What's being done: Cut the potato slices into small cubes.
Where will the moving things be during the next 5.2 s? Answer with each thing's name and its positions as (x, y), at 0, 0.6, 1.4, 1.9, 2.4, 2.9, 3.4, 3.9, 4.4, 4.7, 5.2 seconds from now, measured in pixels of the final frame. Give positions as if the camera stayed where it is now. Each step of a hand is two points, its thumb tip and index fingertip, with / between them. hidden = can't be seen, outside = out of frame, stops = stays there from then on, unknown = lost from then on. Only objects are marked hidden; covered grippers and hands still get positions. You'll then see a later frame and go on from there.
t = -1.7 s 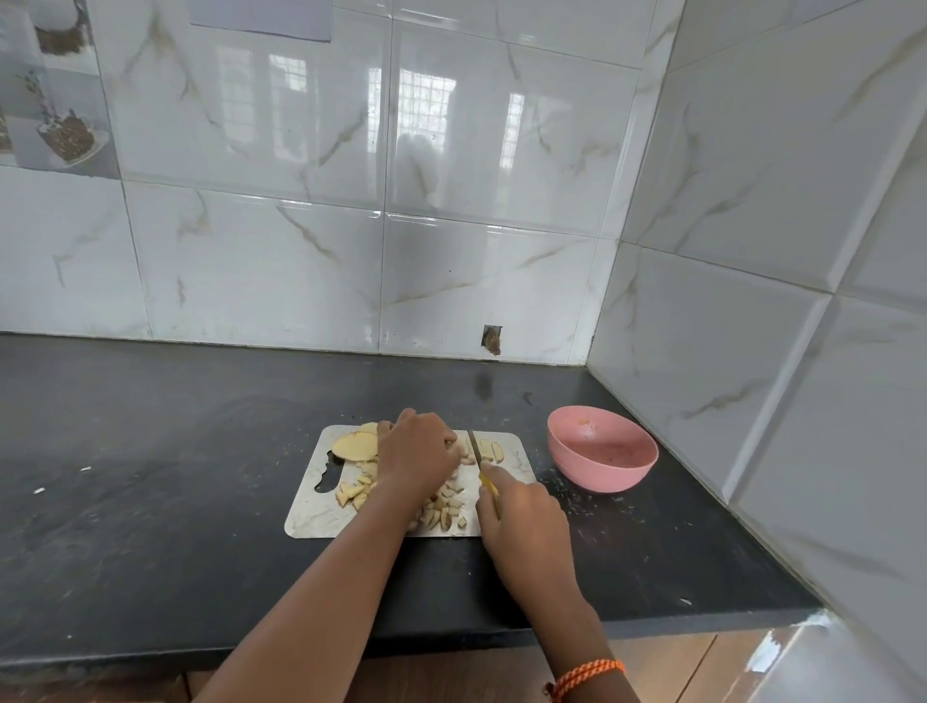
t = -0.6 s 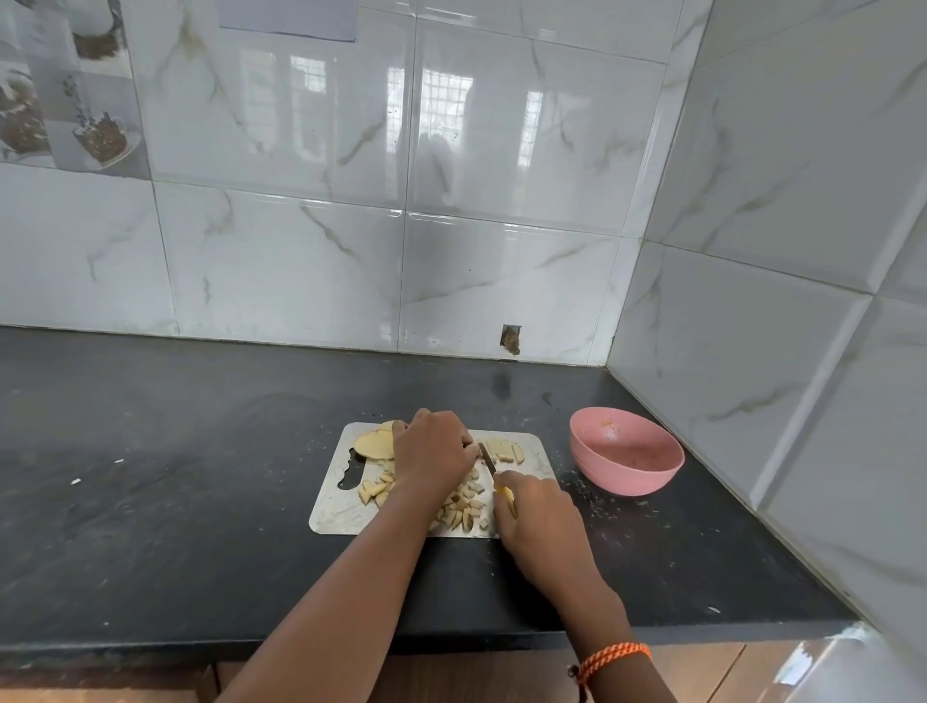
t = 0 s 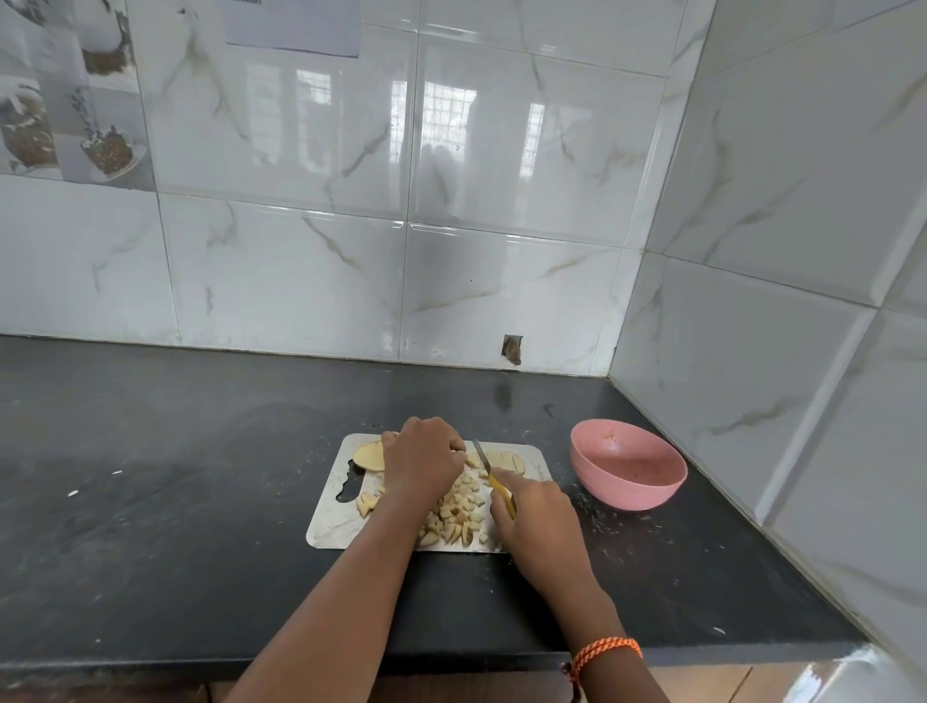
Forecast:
small knife with yellow handle: (494, 481) (490, 486) (546, 479) (520, 474) (491, 492) (503, 479) (518, 473) (517, 477) (517, 475) (518, 475) (541, 457)
potato slice cut into strips: (492, 459) (493, 461) (493, 461) (478, 477) hidden hidden hidden hidden hidden hidden hidden
oval potato slice: (372, 457) (372, 457) (372, 457) (372, 457) (372, 457) (372, 457) (378, 456) (376, 454) (384, 421) (381, 425) (483, 409)
left hand: (452, 450)/(460, 459) (459, 455)/(460, 468) (459, 444)/(475, 434) (443, 446)/(462, 466) (424, 436)/(442, 456) (431, 429)/(456, 441) (373, 473)/(377, 443) (376, 470)/(367, 445) (373, 415)/(365, 416) (374, 417)/(366, 422) (481, 407)/(475, 410)
right hand: (495, 485)/(489, 456) (487, 490)/(481, 470) (547, 483)/(542, 476) (529, 482)/(519, 464) (503, 501)/(494, 474) (516, 487)/(512, 477) (536, 485)/(535, 483) (536, 483)/(534, 486) (539, 480)/(534, 483) (539, 481)/(535, 483) (560, 469)/(551, 475)

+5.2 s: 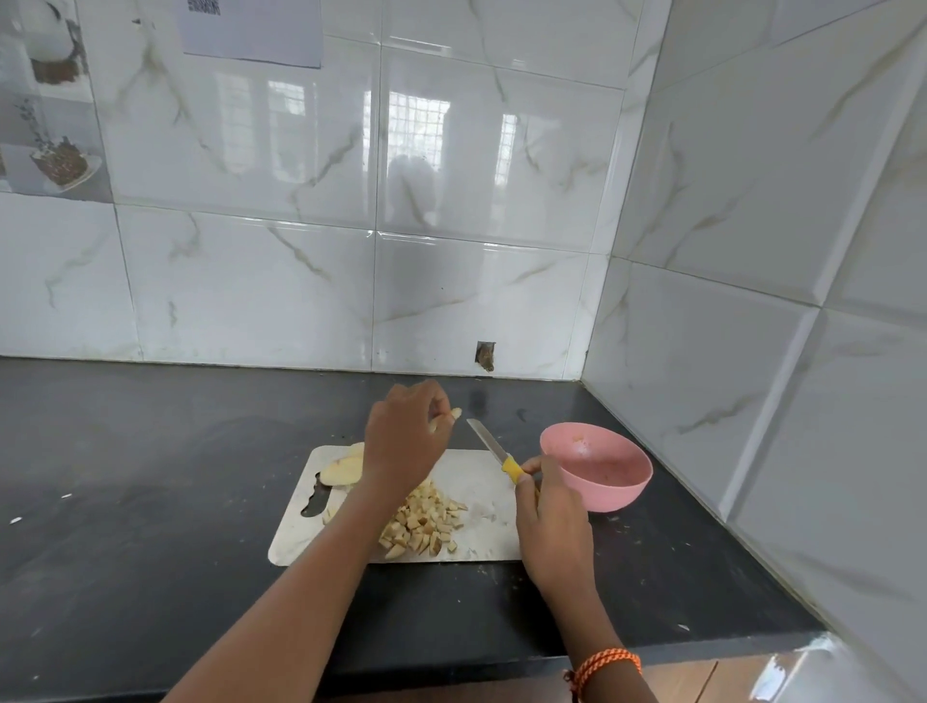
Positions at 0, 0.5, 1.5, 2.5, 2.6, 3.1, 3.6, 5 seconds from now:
small knife with yellow handle: (508, 462) (512, 460) (493, 485) (501, 494) (495, 486) (485, 485) (496, 518) (490, 523)
oval potato slice: (450, 416) (463, 475) (470, 475) stops
left hand: (449, 415)/(442, 417) (447, 455)/(457, 459) (477, 476)/(457, 478) (469, 474)/(452, 477) stops
right hand: (528, 473)/(519, 480) (529, 472)/(520, 469) (501, 498)/(497, 491) (503, 505)/(497, 478) (499, 498)/(492, 475) (486, 495)/(483, 487) (493, 528)/(492, 518) (487, 533)/(485, 524)

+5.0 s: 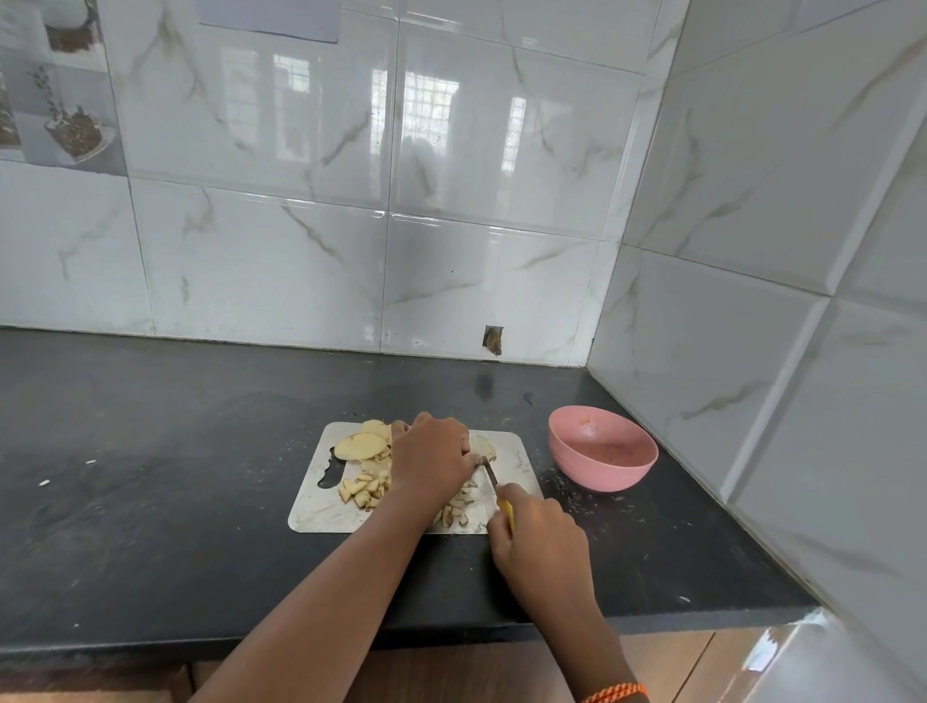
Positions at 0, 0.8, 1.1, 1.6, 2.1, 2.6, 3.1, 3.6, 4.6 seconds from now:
small knife with yellow handle: (501, 497) (486, 461) (486, 476) (501, 474) (487, 459) (486, 482) (498, 469) (486, 460) (518, 450)
left hand: (478, 449)/(460, 454) (470, 449)/(460, 456) (473, 448)/(461, 457) (467, 447)/(461, 455) (455, 444)/(460, 454) (453, 445)/(456, 458) (445, 444)/(451, 458) (452, 446)/(455, 458) (465, 447)/(499, 450)
right hand: (498, 506)/(496, 498) (490, 471)/(483, 462) (487, 485)/(485, 487) (503, 485)/(499, 456) (490, 467)/(482, 445) (486, 489)/(485, 490) (500, 479)/(494, 452) (489, 466)/(483, 446) (524, 458)/(516, 459)

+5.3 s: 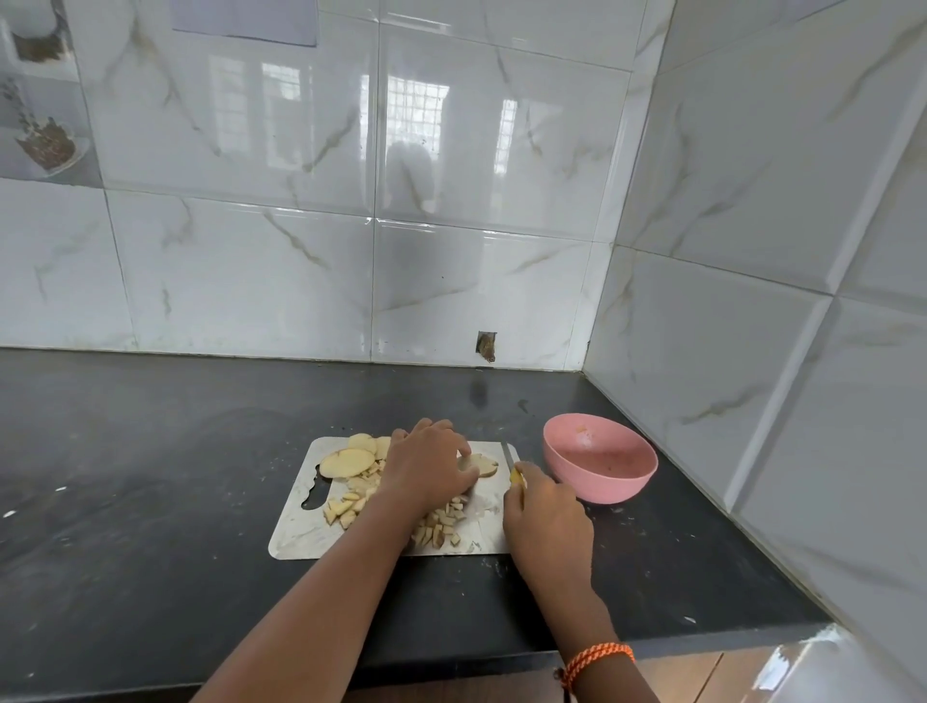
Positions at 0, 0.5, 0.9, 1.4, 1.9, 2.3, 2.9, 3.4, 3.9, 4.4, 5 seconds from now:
small knife with yellow handle: (514, 474) (497, 478) (499, 478) (499, 480) (499, 480) (502, 475) (491, 478) (490, 480) (495, 496) (500, 464) (478, 476)
left hand: (476, 461)/(469, 452) (481, 462)/(472, 453) (480, 462)/(468, 451) (448, 456)/(453, 466) (442, 452)/(447, 464) (477, 453)/(465, 445) (483, 462)/(470, 456) (481, 458)/(464, 468) (481, 458)/(459, 469) (474, 459)/(456, 455) (470, 460)/(455, 458)
right hand: (518, 481)/(514, 475) (503, 492)/(500, 482) (503, 492)/(499, 485) (498, 493)/(497, 483) (499, 493)/(495, 482) (506, 484)/(498, 461) (496, 490)/(492, 489) (493, 490)/(490, 477) (495, 508)/(490, 488) (500, 476)/(497, 443) (486, 487)/(480, 466)

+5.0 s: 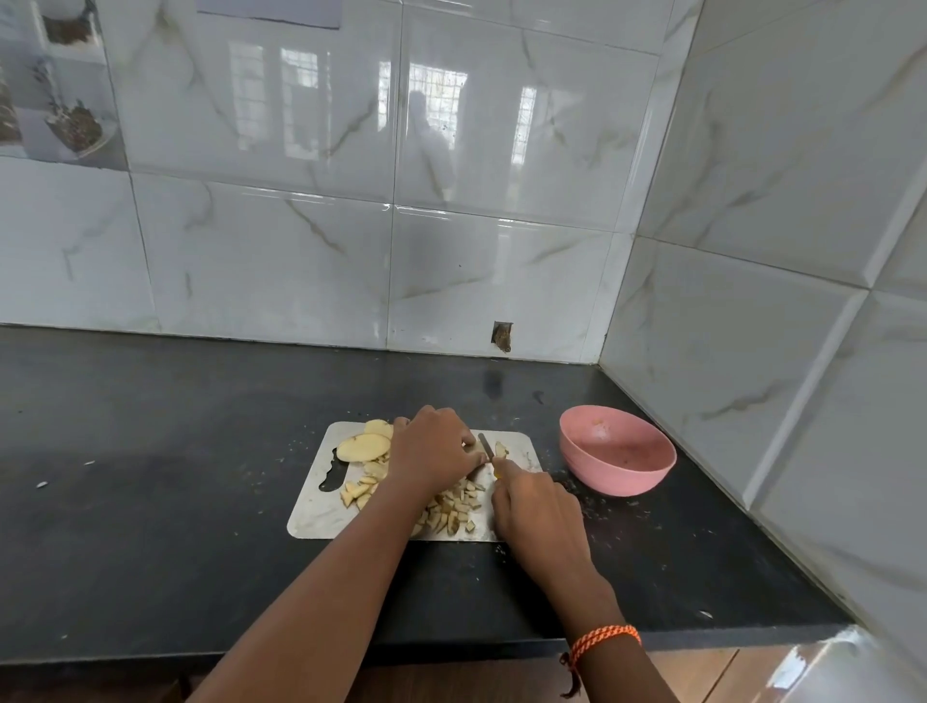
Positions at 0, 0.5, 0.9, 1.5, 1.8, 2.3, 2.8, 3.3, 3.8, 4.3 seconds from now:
small knife with yellow handle: (494, 464) (503, 485) (504, 460) (486, 465) (485, 469) (501, 494) (495, 462) (485, 472) (498, 496) (508, 464)
left hand: (485, 448)/(470, 446) (483, 446)/(465, 449) (478, 442)/(467, 444) (465, 448)/(465, 448) (463, 448)/(459, 456) (464, 440)/(461, 448) (441, 433)/(446, 448) (459, 446)/(456, 456) (456, 442)/(452, 453) (426, 427)/(440, 445)
right hand: (502, 475)/(496, 454) (507, 503)/(499, 483) (509, 476)/(501, 445) (492, 469)/(484, 453) (490, 475)/(482, 463) (508, 505)/(500, 487) (499, 470)/(491, 451) (487, 478)/(481, 461) (502, 504)/(494, 475) (516, 472)/(509, 449)

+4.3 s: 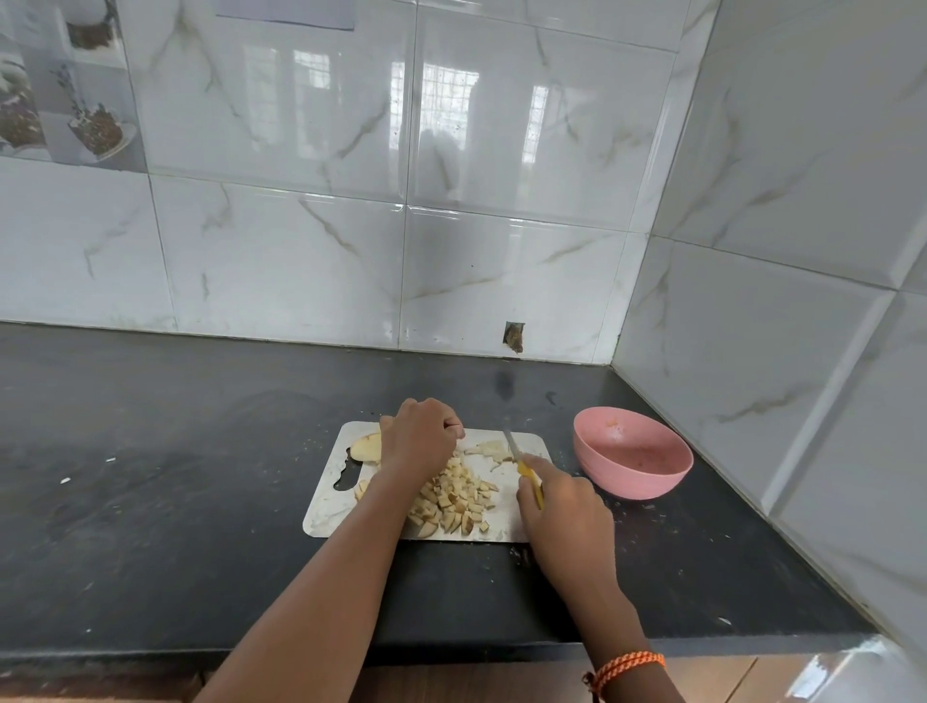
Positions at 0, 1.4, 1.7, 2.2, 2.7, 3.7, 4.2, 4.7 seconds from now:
small knife with yellow handle: (521, 465) (497, 466) (494, 487) (465, 462) (491, 448) stops
left hand: (439, 427)/(453, 446) (425, 431)/(463, 424) (427, 432)/(458, 446) (417, 418)/(445, 431) (452, 438)/(460, 436) (385, 426)/(401, 422) (389, 435)/(388, 420) (388, 432)/(379, 423)
right hand: (530, 474)/(522, 451) (506, 474)/(502, 452) (489, 491)/(490, 469) (469, 475)/(461, 453) (500, 460)/(496, 463) stops

